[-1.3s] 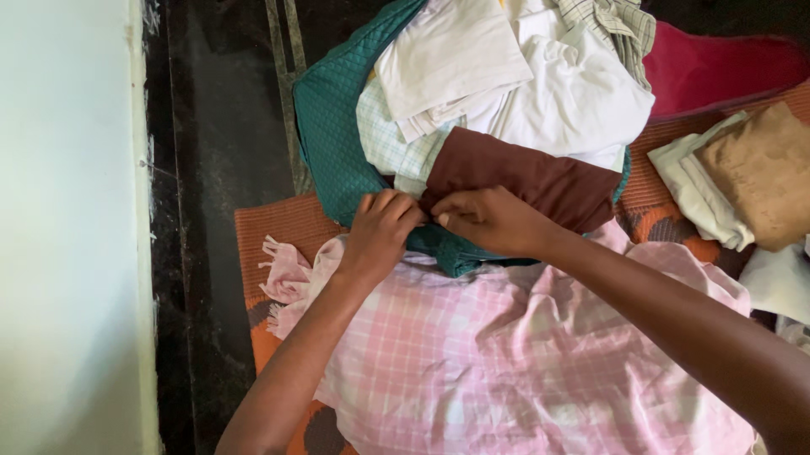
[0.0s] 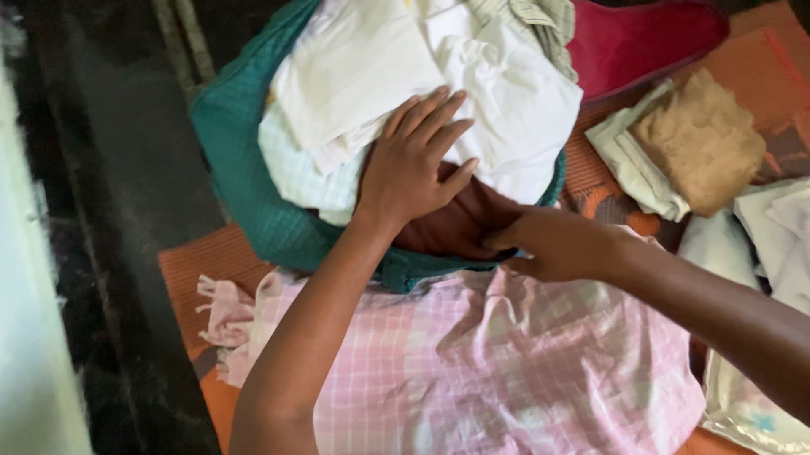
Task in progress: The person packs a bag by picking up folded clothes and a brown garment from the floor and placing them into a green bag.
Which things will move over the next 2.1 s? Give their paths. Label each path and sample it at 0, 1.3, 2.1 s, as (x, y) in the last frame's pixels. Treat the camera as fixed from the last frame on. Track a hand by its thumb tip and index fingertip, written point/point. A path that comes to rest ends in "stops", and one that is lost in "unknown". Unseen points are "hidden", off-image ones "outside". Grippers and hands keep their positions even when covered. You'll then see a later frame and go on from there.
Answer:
green quilted bag: (259, 190) (258, 200) (267, 210)
dark brown folded garment: (453, 220) (419, 206) (439, 224)
left hand: (474, 157)/(468, 121) (489, 236)/(521, 153) (569, 114)/(575, 72)
right hand: (503, 265)/(484, 251) (512, 264)/(506, 263) (556, 117)/(539, 122)

